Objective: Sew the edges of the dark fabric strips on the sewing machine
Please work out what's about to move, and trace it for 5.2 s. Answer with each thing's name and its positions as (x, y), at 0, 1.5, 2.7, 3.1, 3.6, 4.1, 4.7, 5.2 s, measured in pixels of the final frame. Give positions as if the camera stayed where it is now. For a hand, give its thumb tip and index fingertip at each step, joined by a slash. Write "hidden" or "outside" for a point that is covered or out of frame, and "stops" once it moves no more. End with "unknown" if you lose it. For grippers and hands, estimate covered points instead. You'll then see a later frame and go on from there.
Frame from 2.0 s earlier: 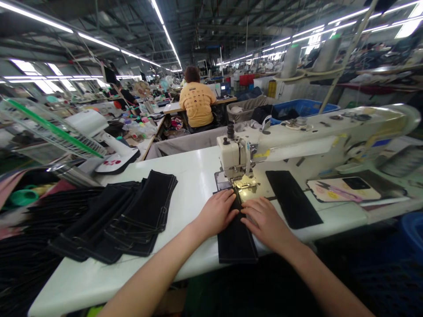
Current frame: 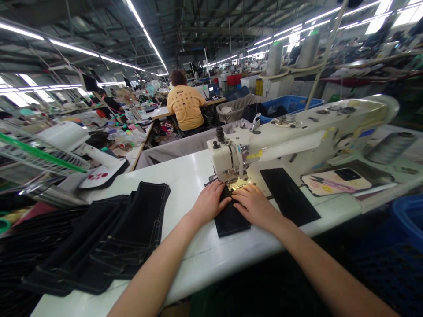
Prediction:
dark fabric strip with stitched edges: (229, 208) (201, 215) hidden (154, 216) stops
dark fabric strip: (289, 195) (289, 195) (291, 198) (284, 241) (247, 212) (244, 211) (247, 215) (247, 215)
left hand: (230, 199)/(227, 187) (202, 208)/(190, 198) unknown
right hand: (235, 204)/(231, 200) (245, 219)/(240, 216) (308, 203)/(307, 198) (298, 222)/(291, 217) (271, 199)/(267, 190) (274, 198)/(266, 188) (274, 199)/(266, 192) (275, 200)/(266, 193)

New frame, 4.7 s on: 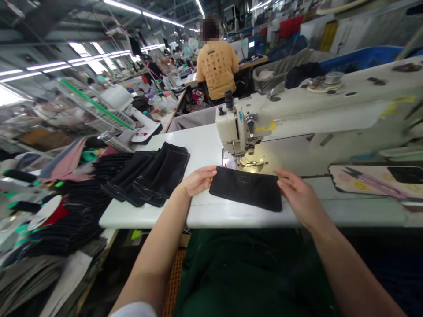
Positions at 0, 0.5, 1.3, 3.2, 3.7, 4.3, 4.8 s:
dark fabric strip: (245, 188) (245, 189) (235, 196) (172, 170) (174, 174) (172, 173) hidden
bunch of stitched dark fabric strips: (152, 181) (152, 181) (152, 181) (152, 181) (152, 181) (160, 193) (163, 190)
left hand: (218, 174)/(225, 169) (218, 176)/(224, 170) (208, 192)/(206, 178) (176, 162)/(169, 152) (169, 174)/(166, 174) (166, 176)/(157, 168) (159, 174)/(160, 165)

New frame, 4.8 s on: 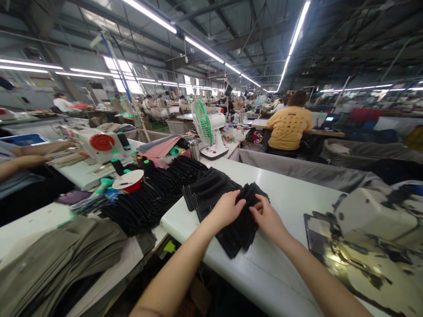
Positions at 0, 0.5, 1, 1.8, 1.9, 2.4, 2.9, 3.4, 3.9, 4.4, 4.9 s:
bunch of stitched dark fabric strips: (241, 222) (242, 224) (240, 228) (241, 226) (240, 227) (248, 228) (253, 231) (246, 233) (262, 246) (255, 238) (261, 239)
left hand: (242, 202)/(242, 192) (234, 206)/(235, 204) (231, 203)/(236, 204) (223, 202)/(231, 202) (220, 206)/(228, 205) (220, 210)/(227, 209) (221, 214)/(219, 212) (227, 216)/(230, 220) (231, 229)/(227, 222) stops
right hand: (252, 208)/(252, 196) (252, 207)/(243, 204) (248, 207)/(237, 206) (245, 210)/(230, 201) (248, 209)/(237, 206) (256, 215)/(245, 211) (262, 218)/(253, 216) (257, 217)/(248, 218) (270, 225)/(259, 229) (257, 229)/(246, 228) (266, 221)/(254, 226)

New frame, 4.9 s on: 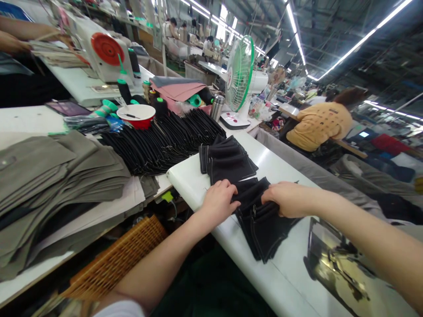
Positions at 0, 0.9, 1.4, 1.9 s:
bunch of stitched dark fabric strips: (266, 224) (261, 212) (269, 209) (248, 204)
left hand: (237, 204)/(235, 196) (231, 198)/(233, 198) (219, 182)/(227, 179) (217, 166)/(223, 163)
right hand: (283, 211)/(266, 211) (272, 208)/(248, 191) (281, 207)/(264, 195) (249, 205)/(234, 184)

